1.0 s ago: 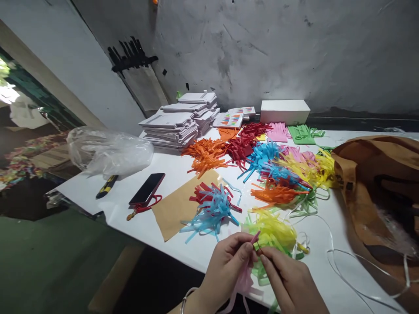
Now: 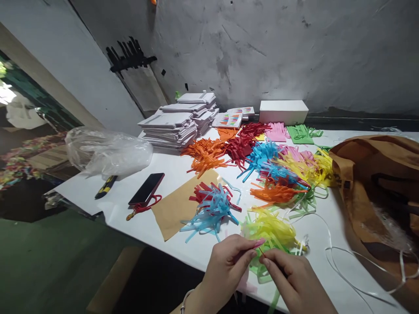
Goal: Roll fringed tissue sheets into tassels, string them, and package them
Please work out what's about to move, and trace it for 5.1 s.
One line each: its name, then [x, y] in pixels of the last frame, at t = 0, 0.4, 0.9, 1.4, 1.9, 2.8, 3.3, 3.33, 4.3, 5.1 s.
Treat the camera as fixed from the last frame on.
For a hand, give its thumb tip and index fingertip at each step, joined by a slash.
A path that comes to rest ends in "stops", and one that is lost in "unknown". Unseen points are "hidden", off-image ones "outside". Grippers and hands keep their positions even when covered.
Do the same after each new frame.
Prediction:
pink tissue tassel: [245, 279] [260, 250] [227, 234] [243, 281] [241, 276] [256, 293] stops
red tissue tassel: [205, 194] [205, 194] [205, 194] [205, 194] [205, 194] [225, 181] [223, 181] [220, 179] [242, 283] [239, 287]
blue tissue tassel: [211, 214] [211, 214] [211, 214] [211, 214] [211, 214] [223, 192] [216, 198] stops
threading needle: [261, 251] [260, 249] [259, 245] [257, 245] [256, 244] [284, 226] [272, 238] [271, 238] [263, 246] [257, 241]
white ribbon string: [331, 249] [331, 249] [329, 248] [330, 246] [330, 246] [330, 245] [334, 251] [334, 251] [347, 258] [339, 255]
left hand: [254, 251]/[262, 243] [257, 260]/[267, 249] [253, 260]/[263, 254] [255, 257]/[253, 262] [252, 257]/[262, 258] [229, 163]/[231, 165] [223, 170]/[219, 169] [219, 166]/[215, 166] [256, 237]/[253, 239] [258, 252]/[257, 259]
right hand: [263, 260]/[261, 275] [262, 253]/[254, 243] [258, 258]/[243, 244] [254, 256]/[244, 240] [257, 249]/[252, 253] [281, 236]/[276, 235] [272, 245]/[265, 248] [272, 246]/[265, 248] [271, 262]/[258, 258] [263, 255]/[255, 247]

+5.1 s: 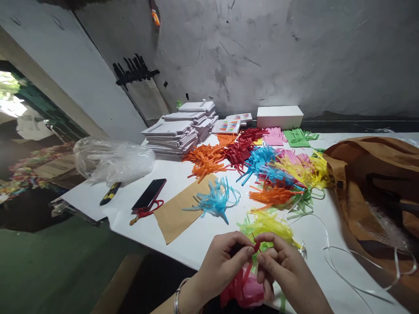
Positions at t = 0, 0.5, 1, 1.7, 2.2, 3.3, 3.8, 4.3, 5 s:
red tissue tassel: [237, 281] [231, 287] [237, 275] [240, 286] [240, 286] [240, 286] [240, 286] [240, 286] hidden
blue tissue tassel: [215, 200] [215, 200] [215, 200] [228, 251] [230, 252] [220, 238] [230, 231] stops
orange tissue tassel: hidden hidden hidden hidden hidden hidden hidden [231, 193] [252, 279]
threading needle: [254, 239] [251, 239] [304, 217] [249, 246] [253, 246] hidden hidden hidden [278, 248]
white ribbon string: [329, 248] [326, 247] [333, 249] [324, 247] [328, 251] [325, 247] [320, 233] [315, 220] [338, 256]
left hand: [255, 248]/[254, 255] [256, 250]/[256, 258] [251, 241]/[257, 243] [243, 242]/[240, 238] [246, 246]/[243, 241] [252, 256]/[261, 262] unknown
right hand: [258, 250]/[253, 245] [255, 250]/[250, 246] [294, 225]/[294, 227] [253, 256]/[253, 268] [256, 259]/[257, 271] [277, 231]/[274, 236] unknown

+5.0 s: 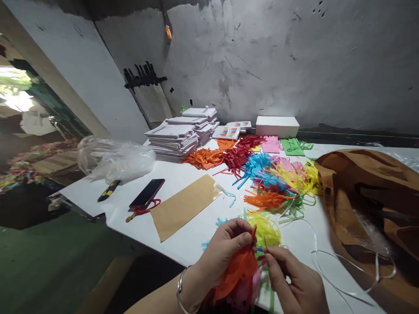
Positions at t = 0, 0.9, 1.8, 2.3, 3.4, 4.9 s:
orange tissue tassel: [239, 269] [237, 271] [239, 270] [238, 272] [241, 283] hidden
threading needle: [265, 244] [254, 248] [255, 248] [253, 241] [258, 238] hidden
white ribbon string: [317, 251] [313, 249] [314, 249] [313, 248] [314, 247] [323, 267]
left hand: [253, 236]/[252, 233] [253, 244]/[248, 240] [255, 247]/[250, 243] [252, 252]/[253, 259] [252, 256]/[259, 263] [290, 276]/[300, 256]
right hand: [269, 260]/[263, 254] [257, 258]/[252, 263] [255, 255]/[256, 271] [250, 254]/[245, 247] [254, 248]/[249, 252] unknown

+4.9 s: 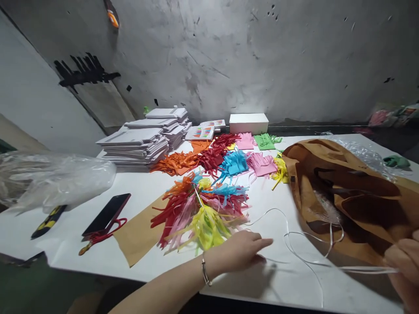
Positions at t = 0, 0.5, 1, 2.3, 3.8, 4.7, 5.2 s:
multicolored tassel garland: [203, 212] [203, 212] [201, 216] [193, 227] [233, 257] [254, 260] [239, 261]
white ribbon string: [291, 249] [289, 237] [286, 225] [287, 246] [300, 265] [361, 298] [301, 288]

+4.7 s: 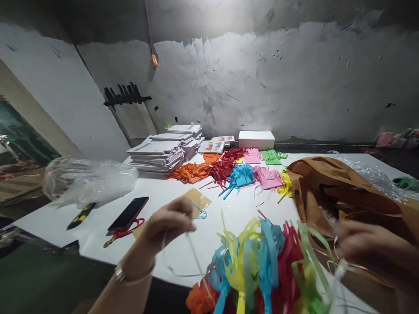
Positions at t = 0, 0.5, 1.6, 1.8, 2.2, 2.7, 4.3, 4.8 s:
multicolored tassel garland: [259, 266] [244, 265] [268, 275] [277, 278] [280, 276] [258, 249] [194, 242] [228, 271]
white ribbon string: [337, 270] [297, 273] [316, 279] [336, 258] [341, 255] [296, 251] [328, 270] [308, 249]
left hand: [189, 227]/[196, 235] [253, 205]/[254, 208] [265, 262]/[275, 258] [272, 249]/[276, 248] [270, 251]/[274, 250] [242, 248]/[245, 251] [213, 205]/[209, 215] [254, 251]/[249, 236]

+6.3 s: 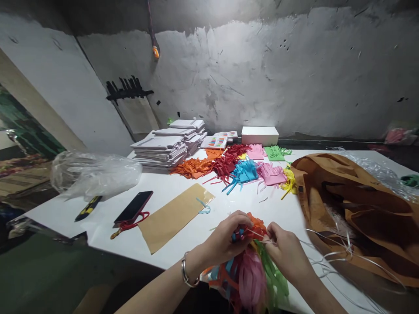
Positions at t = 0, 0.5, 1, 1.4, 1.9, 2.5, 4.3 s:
multicolored tassel garland: [249, 269] [247, 270] [242, 275] [240, 279] [262, 260] [260, 270] hidden
white ribbon string: [321, 253] [326, 247] [301, 260] [312, 268] [332, 261] [332, 261] [328, 285]
left hand: [248, 240]/[252, 230] [253, 247]/[256, 236] [260, 250]/[263, 245] [261, 254]/[266, 253] [269, 279]/[260, 220] [273, 289]/[264, 214] unknown
right hand: [266, 240]/[267, 245] [275, 254]/[281, 263] [276, 233]/[282, 245] [276, 264]/[271, 232] [259, 254]/[257, 259] [257, 253]/[252, 252] [268, 251]/[270, 257]

